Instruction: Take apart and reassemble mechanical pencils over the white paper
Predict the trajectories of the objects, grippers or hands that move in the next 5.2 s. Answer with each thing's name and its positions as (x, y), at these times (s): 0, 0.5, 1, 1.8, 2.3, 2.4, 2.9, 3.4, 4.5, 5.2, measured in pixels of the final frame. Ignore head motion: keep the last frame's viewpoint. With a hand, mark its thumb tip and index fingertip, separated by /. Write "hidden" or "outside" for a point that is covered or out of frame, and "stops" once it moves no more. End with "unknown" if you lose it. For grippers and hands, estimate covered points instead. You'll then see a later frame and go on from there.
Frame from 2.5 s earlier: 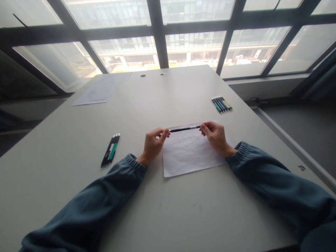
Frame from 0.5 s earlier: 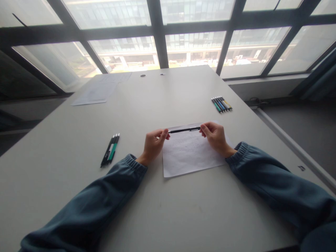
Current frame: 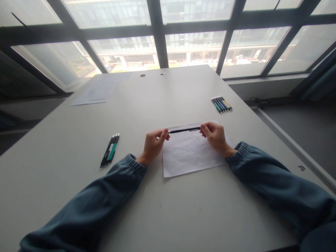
left hand: (168, 129)/(169, 140) (168, 129)/(169, 140) (168, 129)/(169, 140) (168, 129)/(168, 141) (168, 129)/(168, 142) (167, 129)/(168, 143) (168, 129)/(167, 143) (167, 129)/(163, 145) (171, 132)/(171, 132) (171, 133)/(172, 132)
right hand: (201, 124)/(201, 131) (201, 125)/(201, 131) (201, 124)/(201, 133) (201, 124)/(201, 134) (201, 124)/(202, 134) (201, 124)/(202, 134) (201, 124)/(202, 136) (201, 124)/(202, 136) (196, 130)/(195, 128) (198, 127)/(198, 134)

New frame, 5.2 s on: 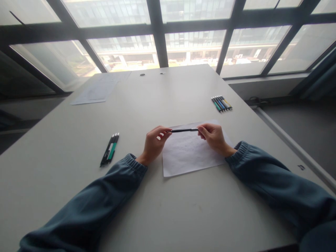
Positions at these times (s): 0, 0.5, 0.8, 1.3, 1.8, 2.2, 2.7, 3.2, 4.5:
left hand: (171, 132)/(172, 132) (170, 132)/(170, 135) (170, 133)/(171, 136) (170, 133)/(168, 140) (169, 132)/(172, 137) (172, 132)/(171, 128) (171, 131)/(171, 131) (170, 132)/(169, 140) (174, 134)/(172, 134)

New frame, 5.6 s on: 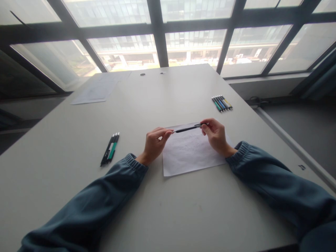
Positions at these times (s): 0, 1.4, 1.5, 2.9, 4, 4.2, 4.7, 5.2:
right hand: (202, 125)/(201, 124) (197, 128)/(196, 126) (196, 129)/(195, 128) (196, 130)/(194, 132) (197, 129)/(196, 132) (198, 128)/(197, 131) (198, 128)/(197, 131) (194, 134)/(193, 136)

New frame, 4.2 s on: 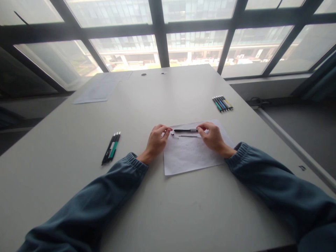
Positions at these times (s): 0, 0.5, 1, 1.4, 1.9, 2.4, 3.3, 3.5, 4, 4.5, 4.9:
left hand: (170, 130)/(173, 131) (174, 135)/(175, 134) (176, 136)/(176, 135) (174, 137)/(176, 137) (174, 137)/(175, 137) (174, 135)/(174, 135) (176, 136)/(176, 136) (177, 137)/(177, 137) (178, 137)/(179, 138) (179, 139)/(180, 137) (171, 131)/(172, 128)
right hand: (199, 128)/(197, 131) (198, 128)/(197, 131) (194, 134)/(194, 136) (194, 136)/(194, 138) (194, 136)/(194, 138) (194, 134)/(195, 137) (193, 135)/(193, 137) (192, 136)/(193, 138) (191, 138)/(189, 139) (191, 138)/(190, 141) (194, 133)/(192, 137)

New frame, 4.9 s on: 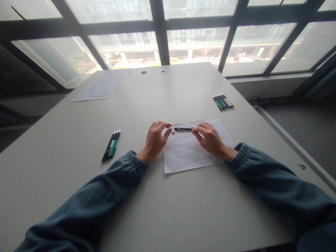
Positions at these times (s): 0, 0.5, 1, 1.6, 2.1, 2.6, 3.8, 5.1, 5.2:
black mechanical pencil barrel: (187, 129) (187, 129) (187, 129) (187, 129) (187, 129) (187, 129) (188, 129) (199, 123) (199, 123)
thin inner lead tube: (186, 130) (186, 130) (186, 131) (185, 133) (185, 134) (186, 137) (187, 140) (174, 122) (175, 122)
small silver pencil tip cone: (173, 132) (173, 133) (174, 130) (175, 131) (178, 133) (180, 136) hidden hidden hidden
left hand: (172, 129)/(172, 127) (172, 134)/(174, 134) (174, 133)/(175, 131) (176, 133)/(176, 132) (178, 135)/(179, 133) (180, 139)/(184, 136) (181, 140)/(181, 142) (168, 125)/(169, 126) (168, 125)/(169, 126)
right hand: (195, 132)/(193, 135) (195, 132)/(193, 135) (194, 132)/(193, 135) (194, 133)/(192, 137) (192, 135)/(191, 138) (192, 137)/(191, 140) (196, 130)/(190, 128) (203, 126)/(201, 125) (203, 127)/(200, 125)

